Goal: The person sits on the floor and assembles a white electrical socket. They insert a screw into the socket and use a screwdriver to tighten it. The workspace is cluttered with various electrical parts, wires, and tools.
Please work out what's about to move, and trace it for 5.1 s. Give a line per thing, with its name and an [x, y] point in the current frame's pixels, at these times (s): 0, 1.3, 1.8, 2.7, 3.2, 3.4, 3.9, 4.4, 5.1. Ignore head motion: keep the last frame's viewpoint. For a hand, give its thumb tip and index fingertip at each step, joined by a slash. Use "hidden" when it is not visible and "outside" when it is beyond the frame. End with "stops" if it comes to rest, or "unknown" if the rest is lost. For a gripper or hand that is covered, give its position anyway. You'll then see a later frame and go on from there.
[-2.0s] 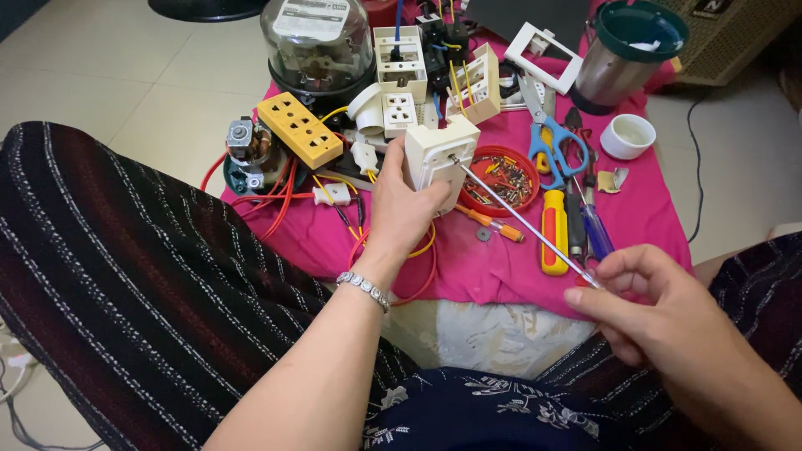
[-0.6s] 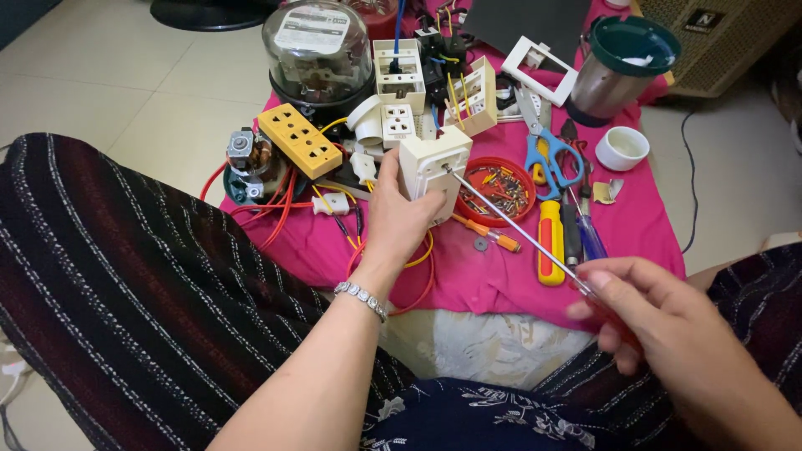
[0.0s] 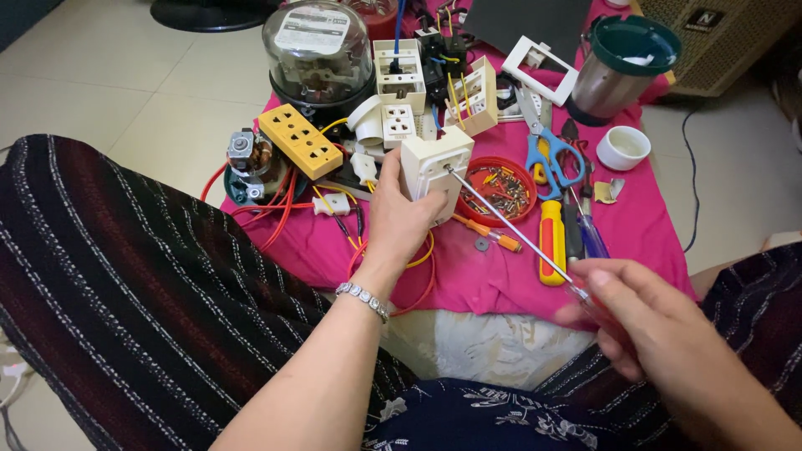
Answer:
right hand: [600, 275]/[571, 276] [590, 277]/[564, 315] [590, 273]/[566, 311] [574, 291]/[568, 292] [572, 289]/[569, 287] [577, 277]/[558, 278] [580, 278]/[549, 312] [581, 276]/[549, 305] [561, 285]/[546, 292]

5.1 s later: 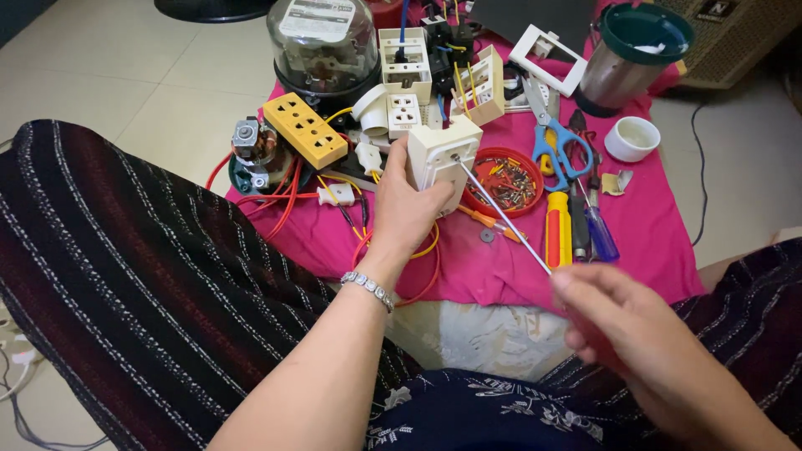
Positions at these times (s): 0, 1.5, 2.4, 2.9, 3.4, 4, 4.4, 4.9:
right hand: [564, 279]/[549, 286] [566, 275]/[554, 276] [577, 271]/[539, 299] [587, 265]/[544, 296] [588, 257]/[544, 319] [565, 287]/[563, 277] [580, 266]/[553, 284] [576, 265]/[553, 286]

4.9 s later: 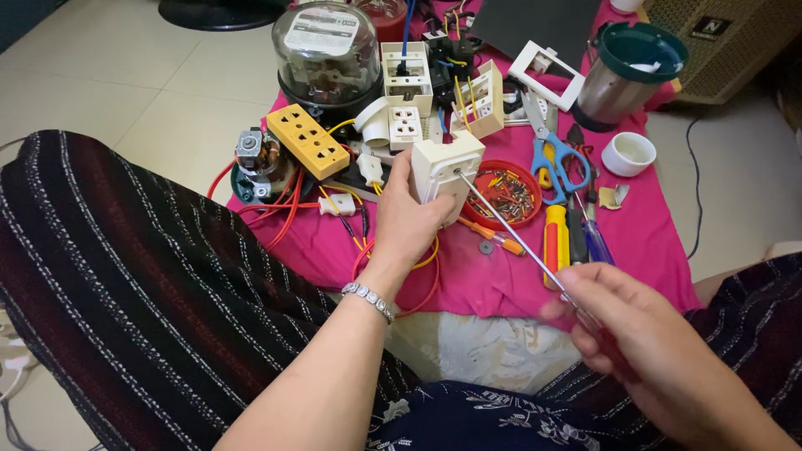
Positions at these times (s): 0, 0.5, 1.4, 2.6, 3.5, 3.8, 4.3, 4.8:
white socket box with faceplate: [446, 177] [445, 176] [444, 175] [439, 179] [432, 173] [431, 172] [434, 168] [432, 165]
long red-handled screwdriver: [556, 282] [560, 279] [551, 276] [552, 271] [529, 273] [523, 272] [519, 269] [519, 262]
left hand: [443, 200]/[424, 150] [442, 199]/[423, 150] [443, 198]/[423, 149] [456, 195]/[420, 148] [446, 189]/[419, 149] [443, 186]/[417, 153] [449, 183]/[420, 148] [447, 179]/[419, 147]
right hand: [573, 275]/[550, 296] [558, 294]/[560, 290] [575, 275]/[552, 283] [562, 293]/[550, 274] [560, 275]/[514, 278] [537, 286]/[510, 271] [527, 282]/[502, 262] [558, 261]/[492, 240]

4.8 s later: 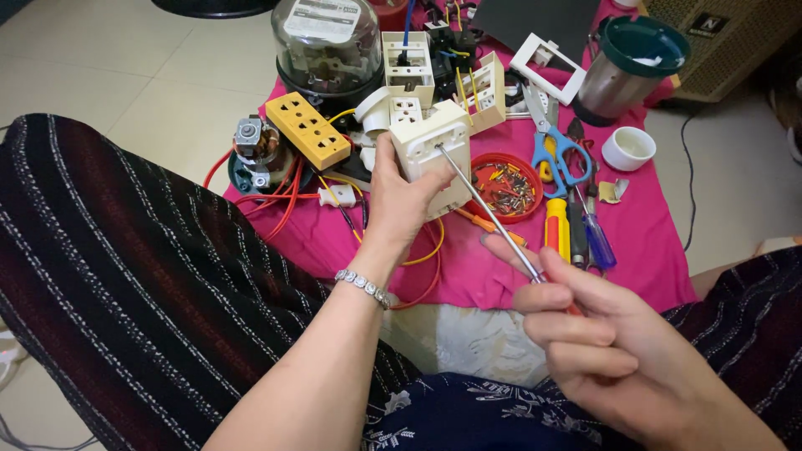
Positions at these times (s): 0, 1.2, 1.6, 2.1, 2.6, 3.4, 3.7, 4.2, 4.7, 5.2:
white socket box with faceplate: [432, 159] [437, 170] [434, 166] [430, 164] [431, 160] [425, 155] [436, 151] [487, 164] [478, 211] [484, 209]
long red-handled screwdriver: [521, 257] [507, 251] [504, 251] [505, 250] [519, 252] [520, 250] [535, 194] [561, 155] [525, 179] [520, 170]
left hand: [447, 174]/[419, 141] [445, 170]/[422, 146] [442, 165]/[414, 140] [442, 166]/[416, 140] [445, 169]/[416, 134] [434, 159]/[410, 130] [414, 145]/[403, 134] [427, 143]/[397, 138] [500, 207]/[459, 160] [503, 201]/[459, 156]
right hand: [561, 256]/[493, 235] [514, 264]/[485, 230] [510, 260]/[485, 231] [516, 264]/[495, 233] [533, 263]/[502, 228] [532, 262]/[481, 266] [503, 206]/[501, 194] [531, 169]/[539, 154] [517, 179]/[505, 173] [530, 174]/[503, 180]

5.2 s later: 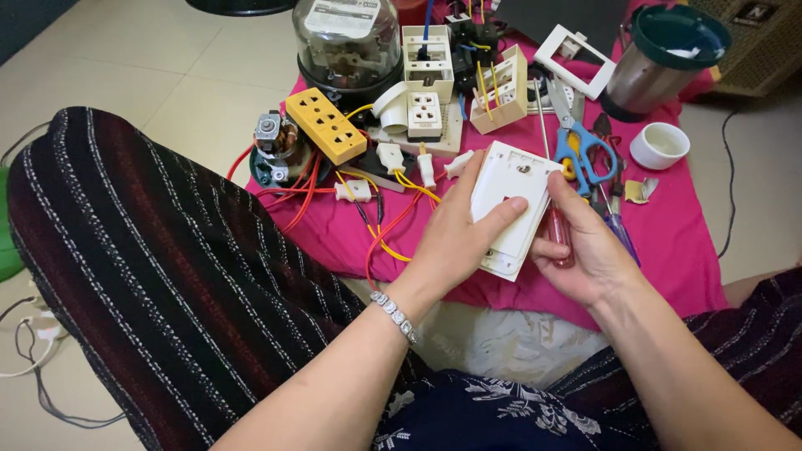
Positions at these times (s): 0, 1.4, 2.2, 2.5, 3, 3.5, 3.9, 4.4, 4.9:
white socket box with faceplate: [509, 209] [510, 212] [503, 219] [502, 217] [495, 203] [495, 206] [474, 175] [462, 160] [464, 161]
long red-handled screwdriver: [549, 169] [548, 162] [540, 164] [542, 163] [543, 177] [543, 179] [567, 169] [588, 263] [587, 258]
left hand: [529, 202]/[484, 154] [535, 210]/[482, 156] [507, 200]/[494, 175] [506, 196]/[491, 179] [495, 179]/[479, 169] [502, 183]/[482, 169] [478, 175]/[453, 138] [470, 167]/[438, 129] [473, 167]/[441, 130]
right hand: [559, 174]/[530, 179] [531, 200]/[529, 175] [524, 212]/[522, 182] [522, 207]/[519, 174] [510, 212]/[513, 174] [508, 214]/[511, 177] [558, 210]/[551, 175] [591, 307]/[592, 263] [593, 298]/[591, 260]

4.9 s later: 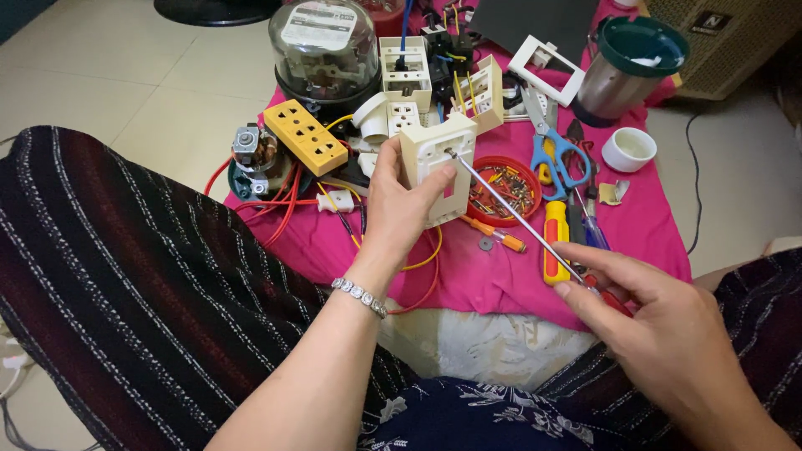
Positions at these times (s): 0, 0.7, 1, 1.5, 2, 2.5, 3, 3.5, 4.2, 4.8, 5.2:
long red-handled screwdriver: [559, 258] [572, 267] [576, 267] [580, 264] [575, 269] stops
right hand: [566, 296]/[562, 260] [581, 306]/[577, 266] [587, 304]/[581, 262] [589, 297]/[586, 265] [589, 297]/[586, 294] [597, 299]/[583, 303] [601, 302]/[589, 312] [605, 295]/[583, 314] [586, 299]/[586, 276] [595, 294]/[583, 293] [580, 299]/[588, 291]

